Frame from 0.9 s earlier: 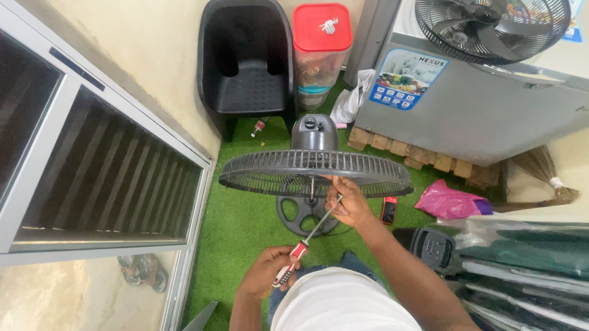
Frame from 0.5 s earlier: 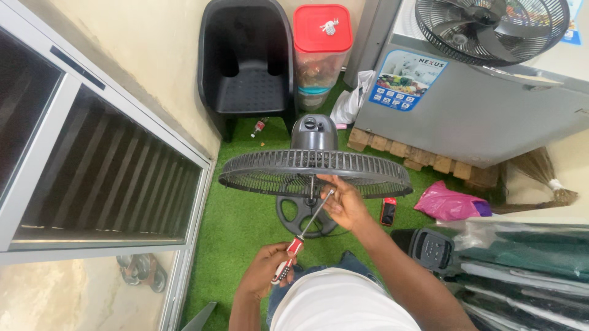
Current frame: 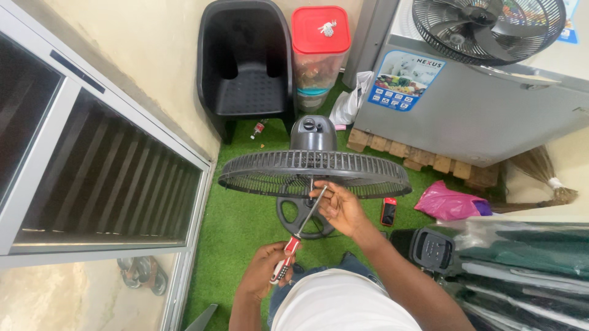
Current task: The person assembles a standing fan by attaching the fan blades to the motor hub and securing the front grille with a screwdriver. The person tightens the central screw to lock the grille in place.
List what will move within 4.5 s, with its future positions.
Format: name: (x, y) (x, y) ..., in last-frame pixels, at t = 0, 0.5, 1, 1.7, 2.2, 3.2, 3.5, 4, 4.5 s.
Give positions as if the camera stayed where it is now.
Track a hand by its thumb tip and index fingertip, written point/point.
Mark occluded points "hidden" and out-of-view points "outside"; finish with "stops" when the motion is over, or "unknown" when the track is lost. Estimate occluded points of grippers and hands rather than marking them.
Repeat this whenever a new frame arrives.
red and white screwdriver: (292, 246) (293, 247) (291, 248) (292, 247) (294, 246) (294, 241) (285, 239) (280, 231) (282, 229)
left hand: (289, 251)/(299, 249) (289, 253)/(300, 251) (287, 253)/(299, 251) (286, 253)/(297, 251) (291, 254)/(299, 249) (296, 252)/(297, 241) (287, 246)/(289, 239) (283, 238)/(286, 232) (284, 235)/(287, 230)
right hand: (333, 185)/(318, 185) (333, 188)/(324, 185) (334, 189)/(325, 186) (335, 191)/(326, 188) (334, 187)/(322, 188) (326, 191)/(318, 185) (326, 190)/(321, 189) (315, 191)/(307, 200) (314, 193)/(308, 201)

